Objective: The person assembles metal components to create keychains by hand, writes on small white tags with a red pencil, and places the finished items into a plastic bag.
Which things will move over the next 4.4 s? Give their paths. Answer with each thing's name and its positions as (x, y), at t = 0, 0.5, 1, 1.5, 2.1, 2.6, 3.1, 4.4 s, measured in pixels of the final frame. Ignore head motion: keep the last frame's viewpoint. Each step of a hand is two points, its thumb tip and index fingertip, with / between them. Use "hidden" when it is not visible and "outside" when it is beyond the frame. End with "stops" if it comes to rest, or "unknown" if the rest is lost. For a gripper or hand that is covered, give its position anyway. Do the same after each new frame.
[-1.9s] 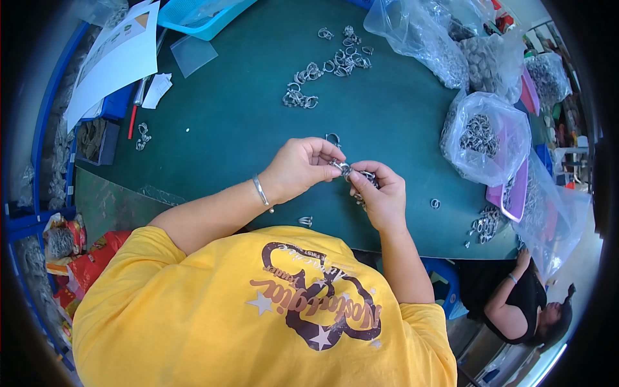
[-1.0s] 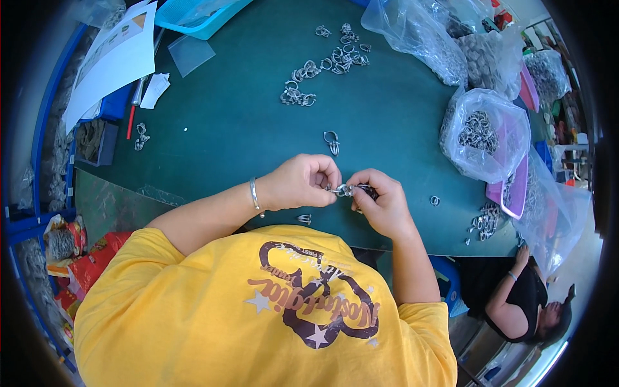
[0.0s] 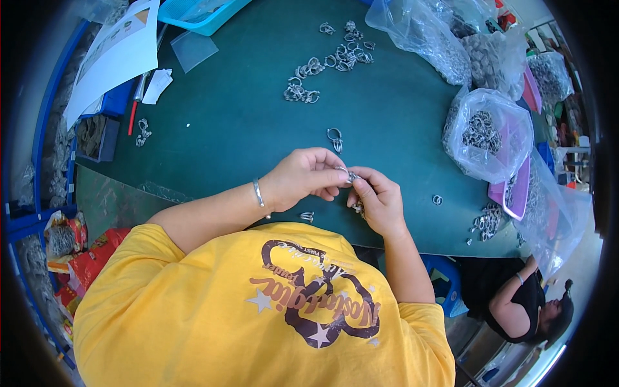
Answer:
chain of linked metal rings: (349, 176) (346, 175) (344, 172) (325, 163) (315, 165) (293, 151) (287, 150) (255, 164)
left hand: (342, 176)/(344, 172) (343, 171)/(342, 166) (339, 166)/(342, 164) (311, 156)/(314, 152) (293, 153)/(295, 151) (280, 142)/(279, 139) (269, 139)/(269, 137) (244, 178)/(246, 172)
right hand: (352, 179)/(348, 170) (350, 177)/(347, 169) (348, 179)/(350, 176) (342, 176)/(342, 168) (350, 169)/(347, 162) (331, 153)/(339, 145) (494, 125)/(498, 131) (325, 111)/(326, 96)

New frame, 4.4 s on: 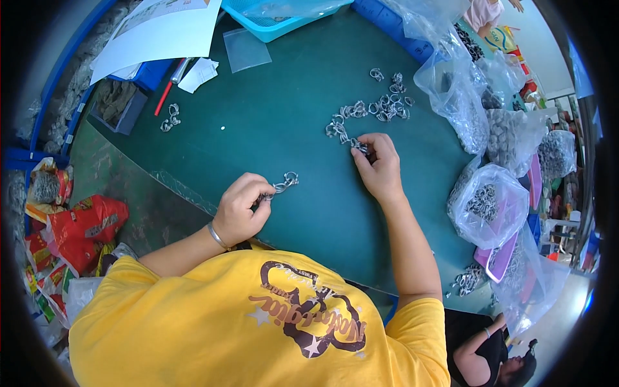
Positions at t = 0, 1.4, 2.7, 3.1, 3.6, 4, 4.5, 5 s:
pile of loose metal rings: (369, 114) (369, 114) (385, 165) (377, 214) (377, 214) (377, 214) (377, 214) (365, 224)
right hand: (354, 152)/(360, 140) (341, 166)/(347, 165) (365, 191)/(371, 165) (427, 211)/(429, 199) (398, 206)/(404, 186) (407, 192)/(416, 179) (389, 204)/(385, 189) (373, 239)/(370, 223)

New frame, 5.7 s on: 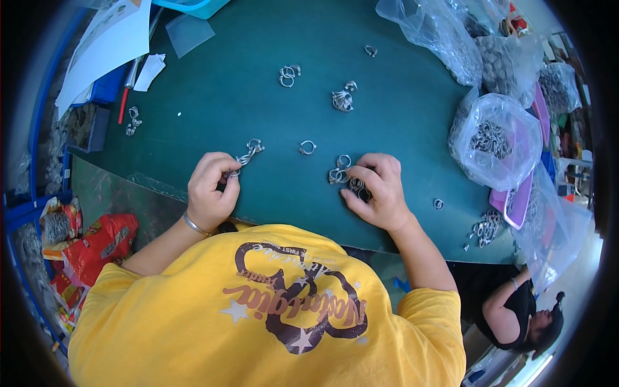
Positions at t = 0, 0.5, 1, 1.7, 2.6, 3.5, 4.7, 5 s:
pile of loose metal rings: (350, 179) (361, 159) (470, 150) hidden hidden hidden hidden hidden
tangled clump of metal rings: (341, 101) (341, 101) (341, 101) (341, 101) (341, 101) (384, 121) (380, 151) (385, 153)
right hand: (347, 189)/(347, 170) (353, 153)/(359, 148) (458, 131)/(463, 136) (463, 159)/(464, 156) (490, 136)/(495, 133) (379, 135)/(389, 117) (387, 164)/(389, 145) (376, 161)/(388, 150)

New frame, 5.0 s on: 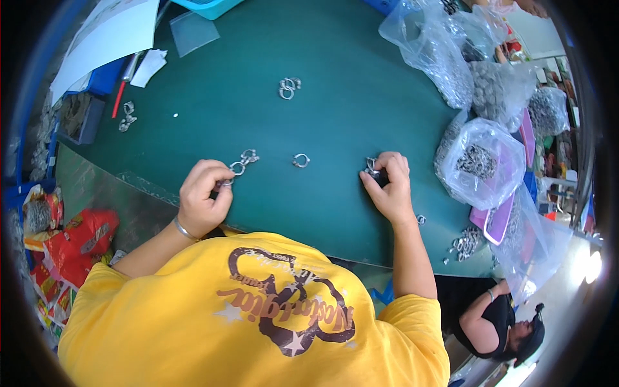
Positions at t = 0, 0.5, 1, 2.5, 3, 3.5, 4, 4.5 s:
chain of linked metal rings: (240, 165) (240, 165) (239, 166) (277, 165) (285, 162) (287, 157) (301, 164) (304, 166)
tangled clump of metal rings: (373, 169) (319, 166) (308, 142) (309, 169) (313, 173) hidden hidden hidden
left hand: (224, 181)/(229, 175) (225, 179)/(229, 172) (225, 179)/(228, 172) (277, 168)/(282, 150) (287, 164)/(288, 159) (286, 153)/(285, 134) (294, 169)/(299, 159) (300, 177)/(296, 172)
right hand: (364, 176)/(376, 167) (316, 175)/(322, 164) (298, 141)/(305, 130) (303, 169)/(305, 162) (303, 168)/(306, 160) (310, 168)/(310, 163) (310, 166)/(314, 162) (315, 166)/(313, 158)

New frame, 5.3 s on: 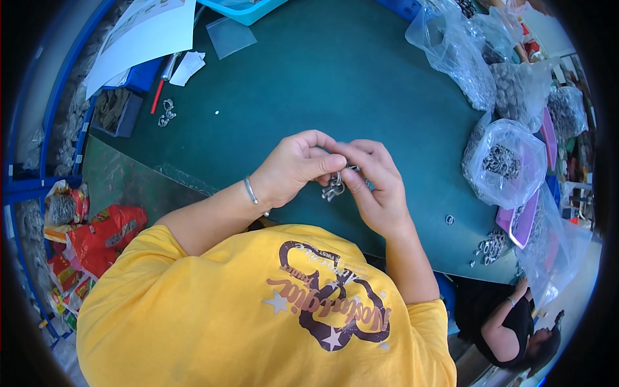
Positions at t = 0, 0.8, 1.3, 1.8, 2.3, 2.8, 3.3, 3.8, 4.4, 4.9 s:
chain of linked metal rings: (335, 183) (339, 164) (339, 170) (333, 172) (344, 174) (343, 165) (349, 170) (349, 178) (350, 196) (342, 199)
left hand: (340, 157)/(340, 151) (339, 168)/(342, 151) (337, 177)/(336, 171) (339, 178)/(346, 161) (337, 176)/(343, 160) (333, 167)/(340, 151) (336, 170)/(340, 160) (342, 185)/(350, 169) (340, 197)/(353, 184) (341, 205)/(347, 197)
right hand: (345, 171)/(343, 153) (358, 170)/(357, 162) (351, 176)/(355, 174) (343, 180)/(345, 167) (345, 185)/(350, 181) (345, 180)/(352, 174) (344, 181)/(348, 165) (368, 185)/(363, 185) (372, 177)/(362, 199) (347, 200)/(355, 211)

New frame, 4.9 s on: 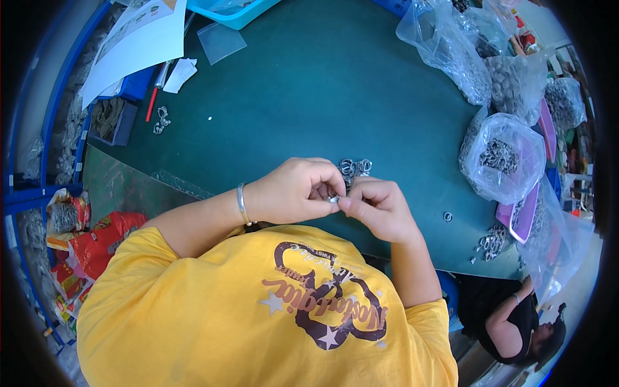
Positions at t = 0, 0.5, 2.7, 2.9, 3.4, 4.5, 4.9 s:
chain of linked metal rings: (335, 199) (348, 207) (321, 158) (318, 158) (319, 167) (328, 175) (329, 175)
left hand: (334, 206)/(340, 197) (335, 212)/(346, 206) (312, 165)/(313, 151) (311, 157)/(315, 150) (312, 163)/(317, 159) (323, 179)/(321, 183) (326, 170)/(327, 169)
right hand: (340, 200)/(348, 211) (357, 206)/(355, 222) (323, 172)/(325, 168) (324, 169)/(326, 164) (323, 172)/(325, 168) (330, 181)/(332, 178) (332, 186)/(338, 180)

